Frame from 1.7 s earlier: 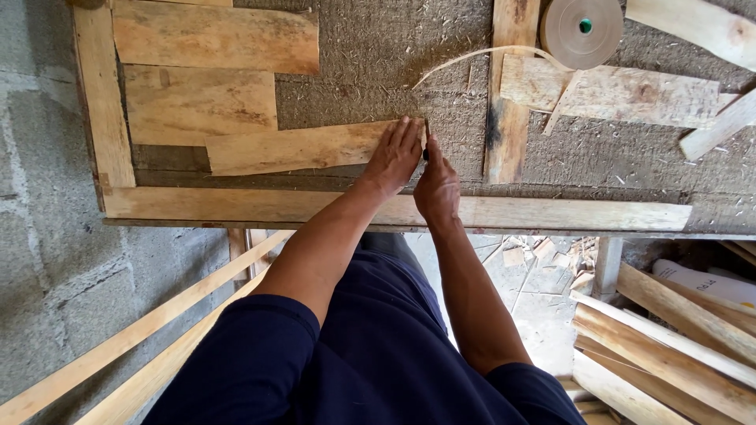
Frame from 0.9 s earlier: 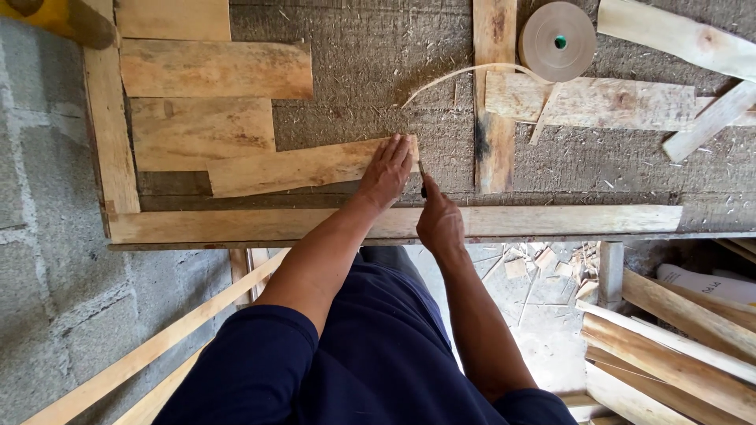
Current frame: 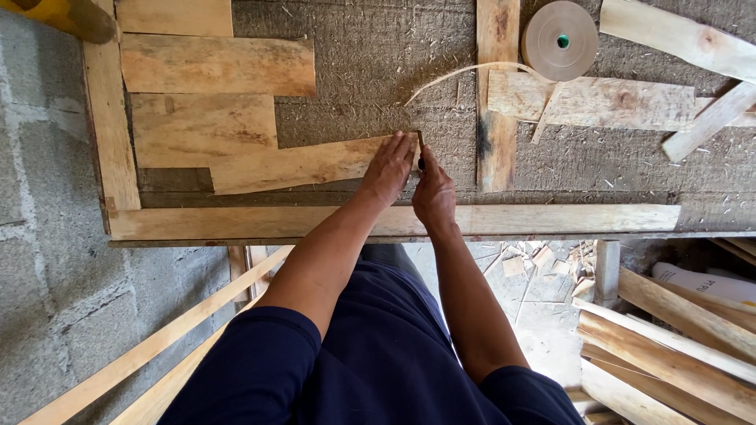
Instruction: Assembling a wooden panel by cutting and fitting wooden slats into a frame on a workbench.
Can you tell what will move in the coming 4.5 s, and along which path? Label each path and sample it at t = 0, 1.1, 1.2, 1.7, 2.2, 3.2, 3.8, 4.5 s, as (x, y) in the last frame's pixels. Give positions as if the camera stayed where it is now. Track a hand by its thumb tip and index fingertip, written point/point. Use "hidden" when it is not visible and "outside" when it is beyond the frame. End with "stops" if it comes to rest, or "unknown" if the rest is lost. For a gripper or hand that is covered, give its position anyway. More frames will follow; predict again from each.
thin tapered wooden slat: (314, 163) (315, 163) (316, 164) (314, 163) (316, 165) (351, 148) (209, 152) (221, 184)
red utility knife: (423, 158) (424, 156) (425, 157) (423, 155) (433, 193) (483, 123) (475, 128) (475, 128)
left hand: (398, 161)/(415, 136) (398, 160)/(412, 144) (396, 160)/(415, 139) (396, 161)/(413, 141) (402, 157)/(415, 141) (376, 152)/(375, 107) (185, 125)/(164, 144) (176, 177)/(168, 184)
right hand: (426, 169)/(427, 147) (429, 166)/(429, 144) (428, 165)/(428, 147) (432, 165)/(427, 144) (441, 209)/(432, 186) (460, 152)/(463, 137) (303, 175)/(298, 149) (268, 209)/(239, 173)

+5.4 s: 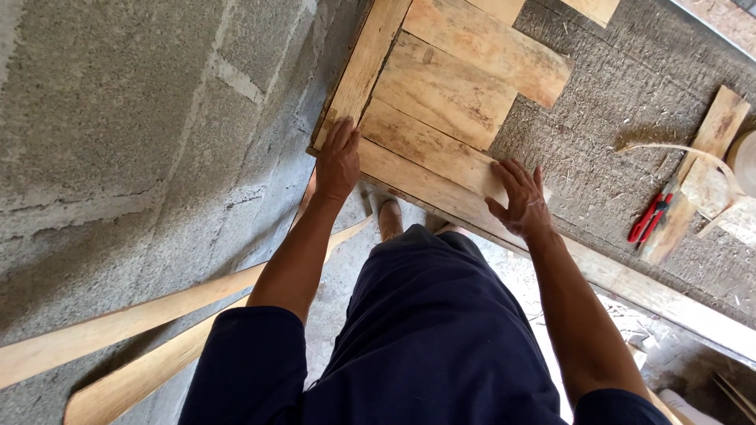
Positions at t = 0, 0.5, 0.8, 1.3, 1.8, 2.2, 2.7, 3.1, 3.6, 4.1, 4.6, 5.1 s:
thin tapered wooden slat: (449, 156) (449, 154) (453, 155) (457, 156) (460, 154) (459, 156) (461, 156) (462, 155) (460, 154) (460, 153) (467, 156) (478, 158)
left hand: (355, 146)/(354, 127) (357, 144)/(358, 128) (358, 144)/(358, 131) (358, 145)/(358, 129) (363, 144)/(363, 130) (360, 145)/(366, 126) (361, 146)/(365, 128) (362, 144)/(366, 127) (370, 145)/(371, 132) (416, 176)/(405, 141) (416, 178)/(408, 143) (417, 179)/(412, 144)
right hand: (485, 200)/(495, 163) (485, 197)/(494, 159) (485, 196)/(491, 160) (487, 194)/(492, 161) (487, 192)/(492, 161) (486, 191)/(491, 162) (486, 195)/(489, 165) (485, 195)/(489, 166) (485, 194)/(488, 166) (485, 194)/(488, 166) (490, 194)/(502, 159) (518, 217)/(544, 190)

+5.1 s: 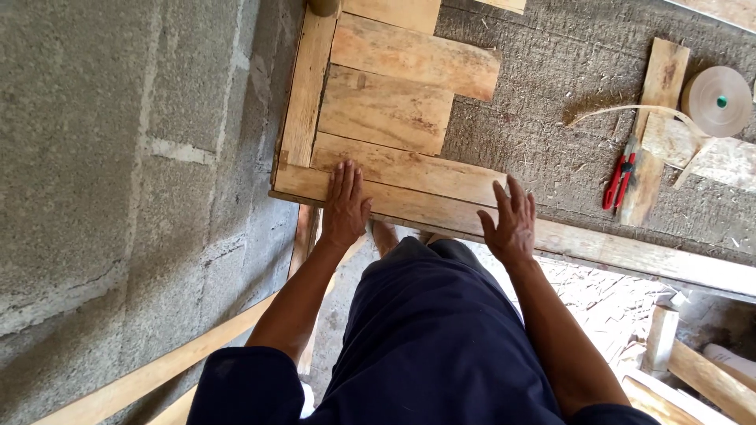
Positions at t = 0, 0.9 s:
red utility knife: (619, 178) (598, 180)
left hand: (371, 199)/(357, 168) (425, 205)/(412, 179)
right hand: (479, 212)/(496, 181) (583, 203)/(601, 192)

